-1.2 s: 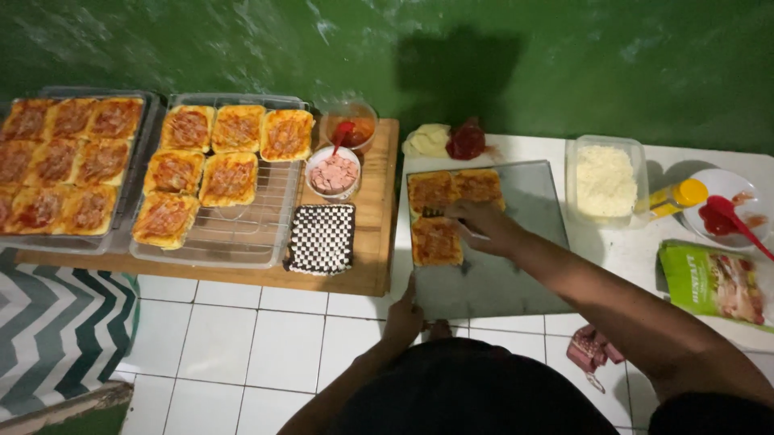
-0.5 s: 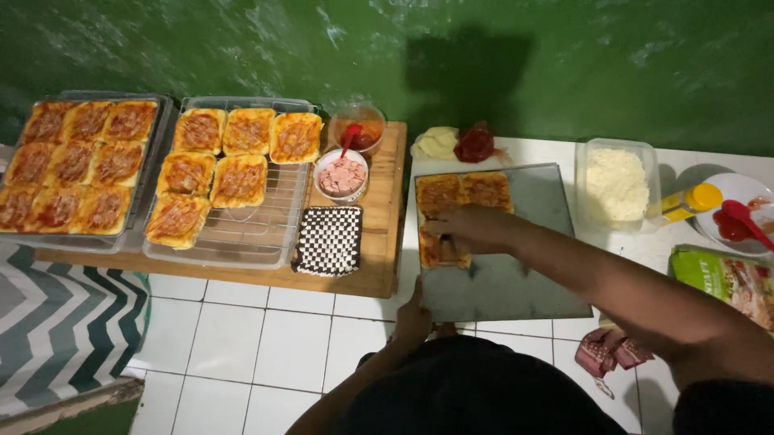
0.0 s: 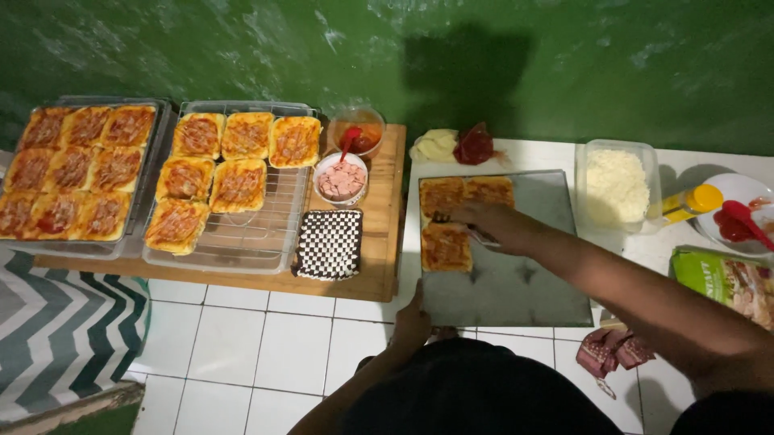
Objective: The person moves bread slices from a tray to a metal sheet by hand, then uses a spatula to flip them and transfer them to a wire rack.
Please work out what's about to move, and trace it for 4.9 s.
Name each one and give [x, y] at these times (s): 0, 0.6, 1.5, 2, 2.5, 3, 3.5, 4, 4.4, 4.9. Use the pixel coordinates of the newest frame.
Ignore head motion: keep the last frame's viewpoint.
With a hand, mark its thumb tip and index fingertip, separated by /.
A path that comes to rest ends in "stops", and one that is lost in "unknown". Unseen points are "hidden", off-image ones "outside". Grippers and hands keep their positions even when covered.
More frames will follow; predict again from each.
black slotted spatula with metal handle: [474, 232] [460, 253] [553, 212] [557, 257] [540, 308] [525, 306] [517, 332] [477, 334] [464, 342] [462, 338]
right hand: [466, 228]/[460, 229] [451, 236]/[436, 237] [546, 215]/[545, 217] [544, 253]/[545, 255] [531, 299]/[529, 296] [514, 298]/[513, 294] [525, 342]/[518, 326] [482, 360]/[481, 343] [455, 357]/[459, 347] [459, 351]/[457, 335]

